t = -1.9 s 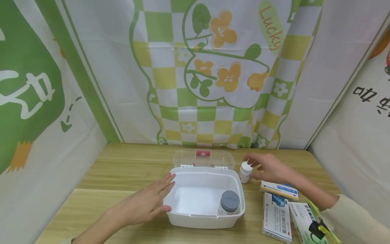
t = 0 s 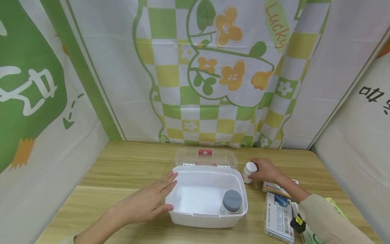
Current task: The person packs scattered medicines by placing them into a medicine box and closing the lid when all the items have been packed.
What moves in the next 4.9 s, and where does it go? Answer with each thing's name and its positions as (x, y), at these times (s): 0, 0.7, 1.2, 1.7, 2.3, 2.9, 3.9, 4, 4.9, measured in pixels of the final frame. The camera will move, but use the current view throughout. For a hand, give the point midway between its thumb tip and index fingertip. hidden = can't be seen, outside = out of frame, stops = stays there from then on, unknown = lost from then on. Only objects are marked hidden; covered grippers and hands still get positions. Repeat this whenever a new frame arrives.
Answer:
small white pill bottle: (249, 173) (254, 175) (255, 175) (260, 175) (262, 173) (256, 173) (241, 171) (239, 171) (228, 174)
right hand: (242, 171) (247, 173) (247, 173) (252, 173) (254, 173) (249, 171) (234, 169) (232, 169) (222, 171)

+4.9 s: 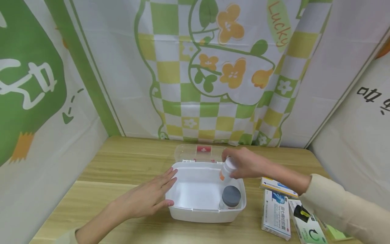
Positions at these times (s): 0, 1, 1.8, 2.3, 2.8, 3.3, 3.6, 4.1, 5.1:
small white pill bottle: (227, 170) (225, 179) (223, 187) (222, 189) (227, 184) stops
right hand: (221, 167) (218, 177) (218, 182) (218, 183) (223, 177) (238, 174) (247, 177) (259, 193) (264, 206)

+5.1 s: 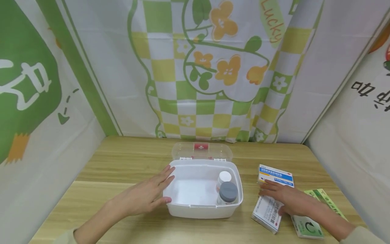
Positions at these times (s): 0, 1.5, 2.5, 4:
white medicine box with teal picture: (269, 209) (266, 206) (271, 202) (253, 187)
right hand: (261, 201) (260, 201) (262, 194) (245, 178)

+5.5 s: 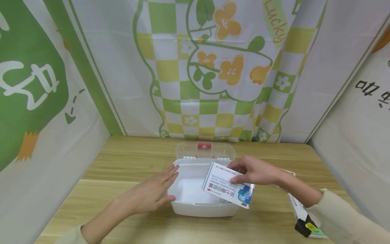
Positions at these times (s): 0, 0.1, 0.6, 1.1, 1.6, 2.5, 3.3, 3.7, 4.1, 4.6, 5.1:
white medicine box with teal picture: (229, 185) (227, 185) (221, 185) (215, 181) (208, 180) (201, 189) (197, 191) (196, 191) (196, 193) stops
right hand: (221, 178) (219, 178) (213, 178) (207, 175) (200, 173) (193, 182) (189, 185) (187, 185) (187, 189) (187, 190) (187, 186)

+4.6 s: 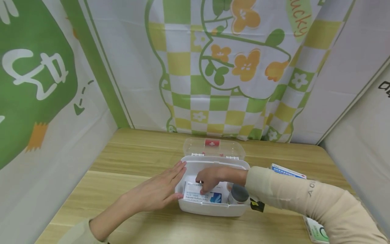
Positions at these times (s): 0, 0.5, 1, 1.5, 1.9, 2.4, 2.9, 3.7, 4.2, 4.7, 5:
medicine box with blue and orange stripes: (288, 174) (288, 174) (288, 174) (288, 174) (288, 174) (288, 174) (288, 174) (294, 180) stops
right hand: (194, 187) (194, 184) (207, 174) (220, 170) (235, 167) (254, 162) (266, 162) (279, 172) (279, 176) (278, 172) (280, 171)

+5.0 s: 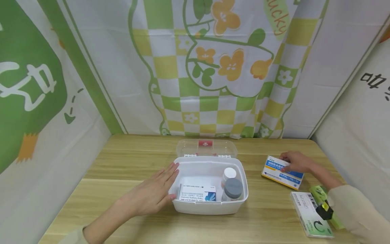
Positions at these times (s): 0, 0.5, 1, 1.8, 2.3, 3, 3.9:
medicine box with blue and orange stripes: (283, 173) (283, 172) (282, 175) (278, 181) (272, 183) (255, 184) (234, 183)
right hand: (272, 167) (273, 166) (272, 166) (267, 168) (261, 170) (247, 173) (228, 173)

